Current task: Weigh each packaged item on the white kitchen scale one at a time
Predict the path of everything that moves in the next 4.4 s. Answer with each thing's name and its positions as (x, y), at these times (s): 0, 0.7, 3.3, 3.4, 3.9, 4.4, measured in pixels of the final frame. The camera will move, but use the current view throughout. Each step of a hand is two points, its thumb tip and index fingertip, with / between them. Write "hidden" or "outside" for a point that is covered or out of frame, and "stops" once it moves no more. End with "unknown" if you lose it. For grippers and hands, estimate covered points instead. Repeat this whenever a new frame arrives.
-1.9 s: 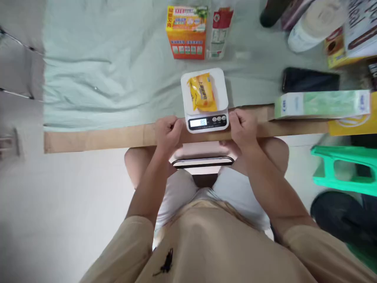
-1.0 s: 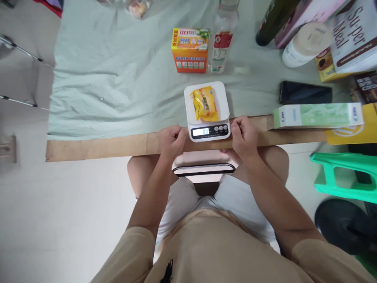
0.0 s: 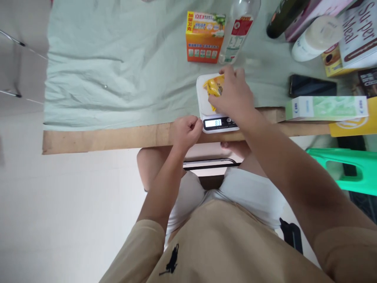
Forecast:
yellow soap packet: (216, 90) (341, 97) (347, 100) stops
clear bottle with red label: (239, 30) (239, 30) (238, 51) (226, 47) (231, 55) (232, 57)
left hand: (198, 121)/(188, 131) (198, 121)/(187, 131) (221, 83)/(228, 56) (220, 80)/(233, 61) (214, 78)/(224, 71) unknown
right hand: (211, 101)/(219, 79) (331, 98)/(362, 74) unknown

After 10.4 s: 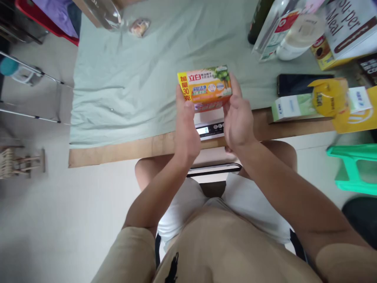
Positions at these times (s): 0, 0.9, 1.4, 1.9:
orange soap multipack: (206, 88) (208, 97) stops
right hand: (229, 94)/(223, 72) (246, 125)/(248, 137) (236, 125)/(243, 138) (234, 126)/(243, 138)

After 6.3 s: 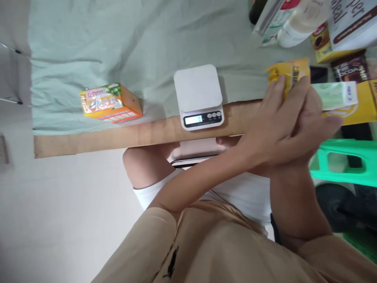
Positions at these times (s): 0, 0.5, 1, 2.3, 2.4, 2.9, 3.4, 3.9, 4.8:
yellow soap packet: (289, 76) (196, 82) (197, 89) (197, 89) (197, 89) (199, 83) (178, 86) (93, 95) (104, 93)
left hand: (321, 113)/(298, 86) (191, 92)/(195, 81) (172, 115)/(161, 132) (175, 118)/(168, 131) (173, 115)/(167, 129) (214, 93)/(202, 73) (183, 95)/(172, 73) (87, 113)/(79, 87) (94, 85)/(98, 79)

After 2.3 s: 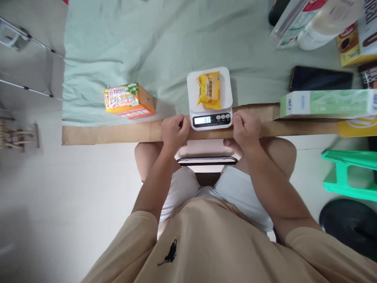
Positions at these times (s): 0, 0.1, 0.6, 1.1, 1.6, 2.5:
yellow soap packet: (209, 90) (209, 90) (211, 83) (190, 86) (114, 92) (123, 90)
left hand: (185, 117)/(177, 129) (183, 114)/(177, 126) (224, 94)/(215, 74) (194, 95)/(186, 74) (108, 108)/(103, 85) (115, 83)/(118, 77)

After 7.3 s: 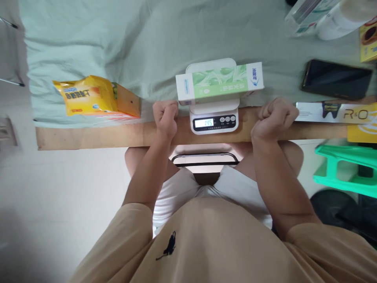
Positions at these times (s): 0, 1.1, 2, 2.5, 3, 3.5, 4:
green and white toothpaste box: (220, 83) (149, 140) (118, 132) (122, 128) stops
white R&O charcoal toothpaste box: (336, 112) (336, 112) (336, 112) (336, 112) (336, 112) (333, 110) (308, 121)
left hand: (178, 101)/(165, 120) (108, 173)/(105, 136) (87, 147)/(80, 130) (87, 144)/(79, 127) (217, 171)/(218, 146) (318, 121)/(328, 98) (298, 131)/(292, 99)
right hand: (273, 103)/(274, 119) (188, 174)/(194, 133) (143, 151)/(144, 126) (157, 164)/(153, 134) (283, 159)/(296, 141) (338, 137)/(359, 127) (319, 142)/(351, 122)

